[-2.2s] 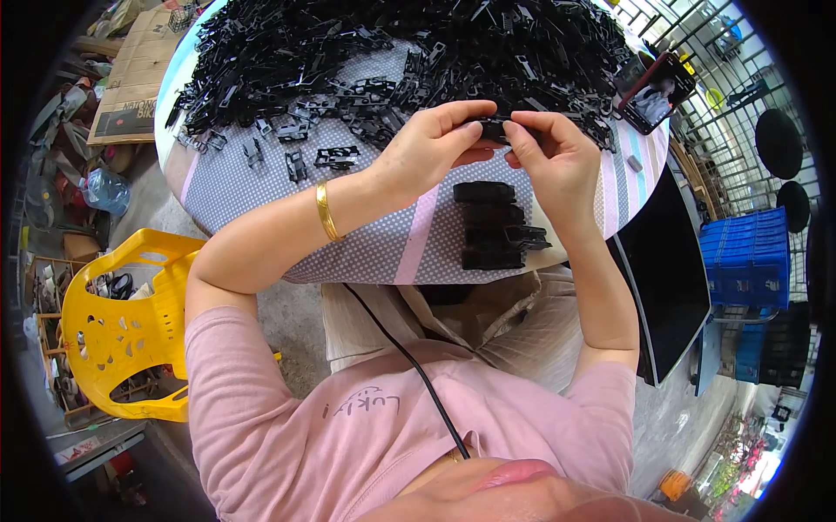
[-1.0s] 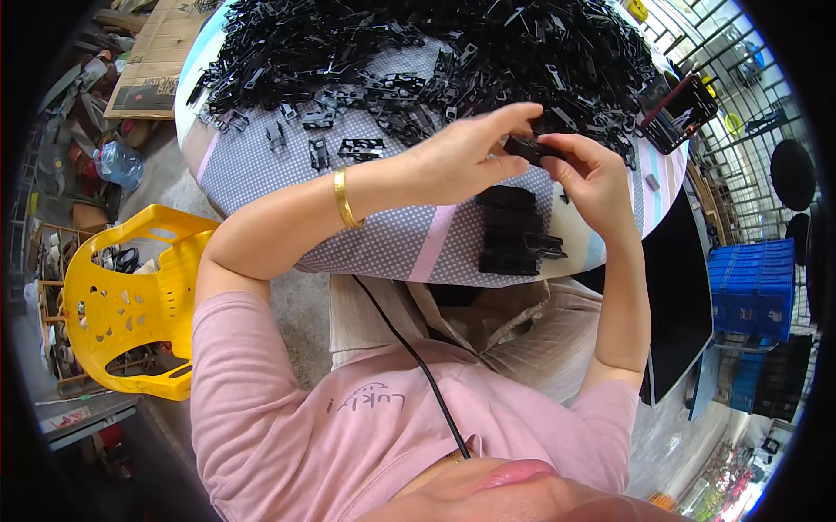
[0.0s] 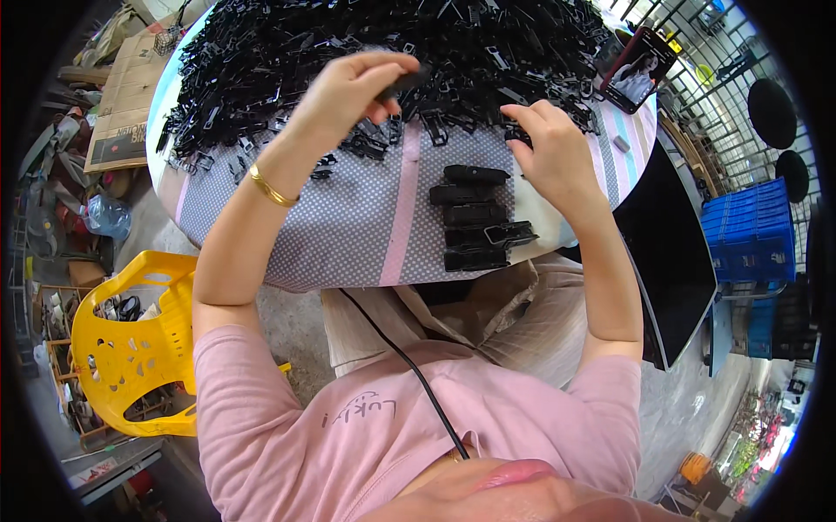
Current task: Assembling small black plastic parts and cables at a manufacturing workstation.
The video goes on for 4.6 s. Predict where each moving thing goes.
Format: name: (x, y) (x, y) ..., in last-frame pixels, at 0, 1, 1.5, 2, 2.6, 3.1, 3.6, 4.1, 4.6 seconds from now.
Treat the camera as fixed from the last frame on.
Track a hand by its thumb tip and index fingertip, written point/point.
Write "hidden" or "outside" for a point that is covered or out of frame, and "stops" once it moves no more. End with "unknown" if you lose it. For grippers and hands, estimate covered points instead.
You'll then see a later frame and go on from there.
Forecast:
black plastic clip: (402, 82) (456, 119) (446, 123) (459, 132) (462, 126) (459, 125) (467, 123) (464, 121) (476, 179)
black plastic clip frame: hidden hidden hidden hidden (538, 74) (498, 102) (482, 123) (475, 122) hidden
left hand: (397, 65)/(412, 64) (441, 116)/(456, 104) (451, 123)/(458, 104) (459, 133)/(469, 117) (442, 108)/(461, 111) (436, 112)/(463, 112) (453, 120)/(466, 107) (456, 126)/(466, 94) (483, 178)/(489, 169)
right hand: (511, 138)/(511, 119) (484, 129)/(476, 109) (475, 142)/(472, 116) (548, 43)/(549, 37) (548, 65)/(540, 58) (495, 120)/(504, 62) (471, 142)/(480, 105) (475, 147)/(471, 115) (514, 93)/(508, 79)

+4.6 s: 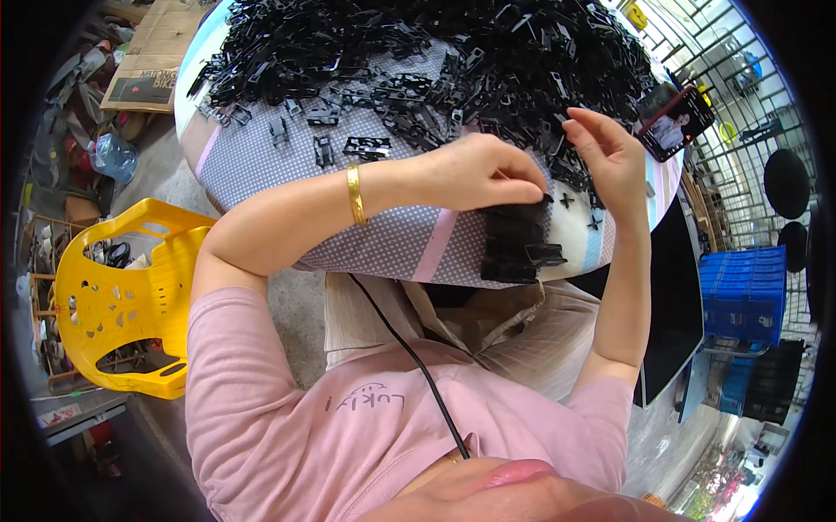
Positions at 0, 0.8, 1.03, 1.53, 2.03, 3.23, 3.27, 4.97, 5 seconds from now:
stack of black plastic clips: (513, 243) (507, 268) (523, 273) (517, 267) hidden hidden hidden hidden hidden
left hand: (533, 199)/(537, 192) (408, 27)/(405, 24) (427, 27)/(425, 22) outside outside outside outside (500, 185)/(515, 175) (497, 168)/(512, 157)
right hand: (573, 126)/(569, 111) (499, 295)/(489, 237) (512, 302)/(507, 278) (515, 317)/(524, 291) (493, 325)/(483, 299) (524, 164)/(566, 114) (524, 163)/(565, 115) (556, 149)/(564, 134) (556, 148)/(566, 134)

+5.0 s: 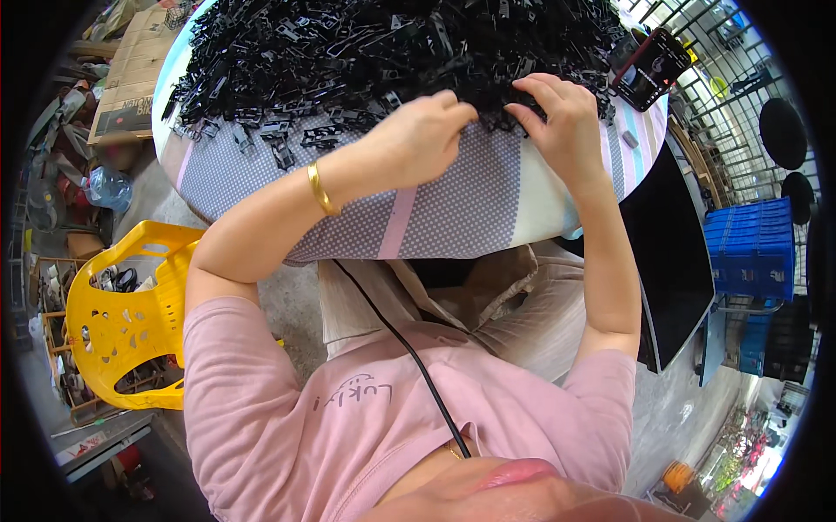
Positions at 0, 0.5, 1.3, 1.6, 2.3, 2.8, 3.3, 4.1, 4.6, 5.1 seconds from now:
black plastic clip: hidden (468, 127) (480, 113) (478, 115) (468, 123) (486, 122) (487, 128) (477, 114) (485, 119) (486, 120)
black plastic clip frame: hidden hidden hidden hidden (547, 89) (550, 83) (515, 132) (503, 110) (500, 123) (500, 122)
left hand: (456, 133)/(470, 121) (467, 154)/(486, 131) (469, 96)/(482, 101) (468, 96)/(485, 103) (483, 126)/(491, 114) (463, 106)/(486, 107) (483, 127)/(494, 114) (465, 102)/(487, 99) (478, 111)/(480, 103) (464, 87)/(481, 107)
right hand: (517, 105)/(524, 89) (555, 79)/(559, 67) (511, 117)/(515, 98) (510, 120)/(512, 101) (563, 95)/(565, 82) (552, 92)/(558, 83) (513, 139)/(506, 100) (516, 117)/(518, 108) (501, 147)/(515, 136) (502, 148)/(514, 135)

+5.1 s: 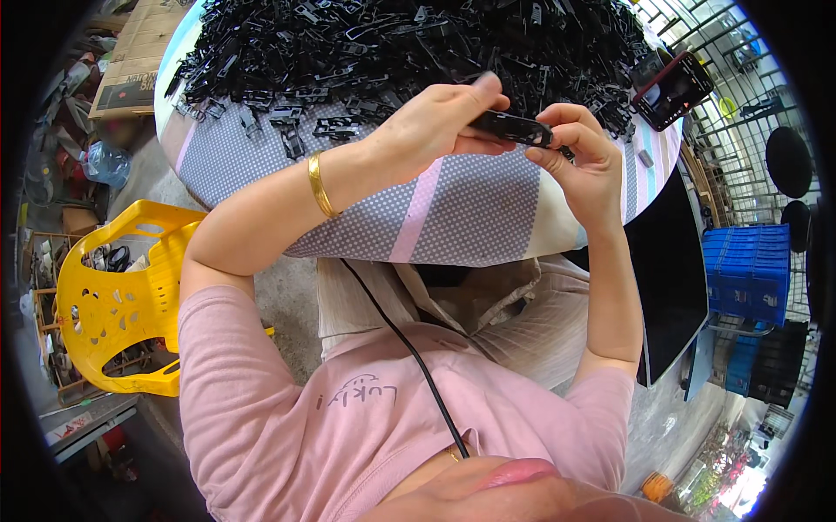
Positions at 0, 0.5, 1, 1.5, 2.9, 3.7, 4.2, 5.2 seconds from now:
black plastic clip: (512, 127) (512, 127) (514, 127) (511, 195) (481, 206) stops
flat black slotted plastic piece: hidden hidden hidden hidden (535, 111) (527, 118) (514, 116) hidden
left hand: (494, 91)/(507, 111) (500, 93)/(513, 105) (511, 133)/(521, 99) (513, 212)/(517, 191) (486, 104)/(509, 97) (494, 127)/(504, 107) (499, 119)/(499, 90) (490, 96)/(490, 92)
right hand: (524, 157)/(538, 145) (522, 153)/(540, 145) (530, 149)/(526, 113) (588, 118)/(577, 113) (558, 124)/(535, 116) (534, 128)/(538, 126) (522, 130)/(530, 120) (568, 117)/(555, 98)

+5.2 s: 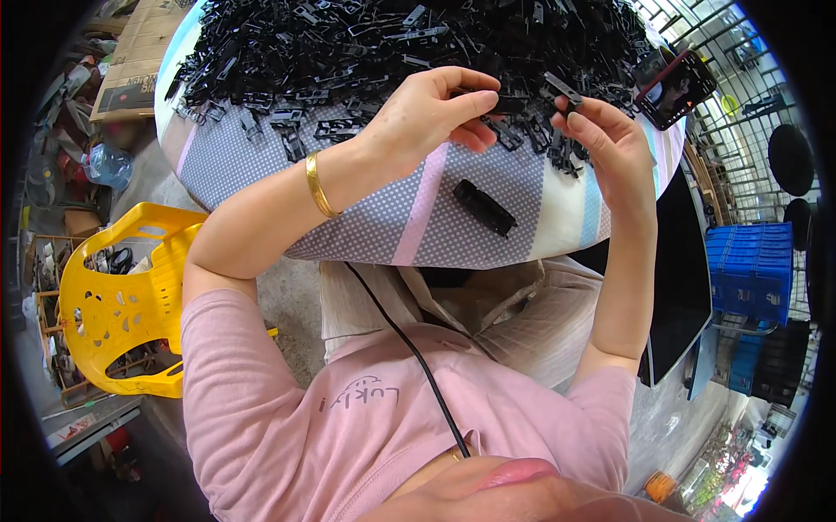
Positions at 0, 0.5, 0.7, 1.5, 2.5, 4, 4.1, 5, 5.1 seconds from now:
black plastic clip: (491, 103) (502, 111) (509, 120) (502, 132) (499, 193) stops
black plastic clip: hidden hidden hidden hidden (439, 43) (506, 110) (506, 111) (511, 131) (511, 129)
black plastic clip frame: (563, 93) (570, 128) (537, 126) (515, 133) hidden hidden hidden hidden hidden
left hand: (493, 97)/(493, 92) (490, 90)/(504, 99) (493, 98)/(514, 105) (508, 143)/(509, 118) (446, 47)/(447, 22) (497, 98)/(520, 99) (493, 97)/(517, 97) (496, 112)/(508, 111) (495, 109)/(507, 108)
right hand: (572, 118)/(559, 98) (576, 119)/(571, 111) (544, 156)/(541, 116) (525, 144)/(530, 130) (508, 149)/(507, 133) (524, 145)/(517, 122) (518, 143)/(514, 120) (590, 99)/(591, 90) (592, 96)/(590, 89)

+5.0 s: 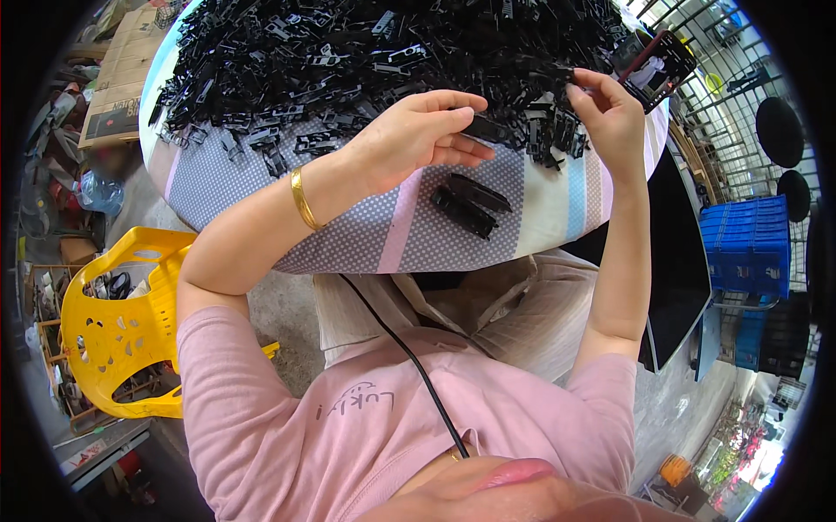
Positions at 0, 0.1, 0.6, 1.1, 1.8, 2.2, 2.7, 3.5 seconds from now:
black plastic clip: (486, 129) (486, 127) (478, 114) (482, 115) (474, 112) (484, 128) (481, 164) (481, 164)
black plastic clip frame: (559, 78) (552, 87) (509, 113) (511, 117) (493, 117) (498, 134) hidden hidden
flat black slotted plastic piece: hidden hidden hidden hidden hidden hidden (515, 133) (504, 103)
left hand: (469, 112)/(483, 110) (468, 108)/(482, 107) (461, 99)/(487, 98) (468, 102)/(493, 97) (481, 108)/(486, 90) (491, 125)/(498, 101) (336, 34)/(334, 15) (467, 83)/(479, 105)
right hand: (567, 89)/(567, 80) (568, 86)/(566, 79) (509, 130)/(509, 116) (508, 140)/(509, 122) (515, 125)/(516, 101) (529, 118)/(512, 109) (525, 136)/(529, 126) (516, 119)/(506, 107)

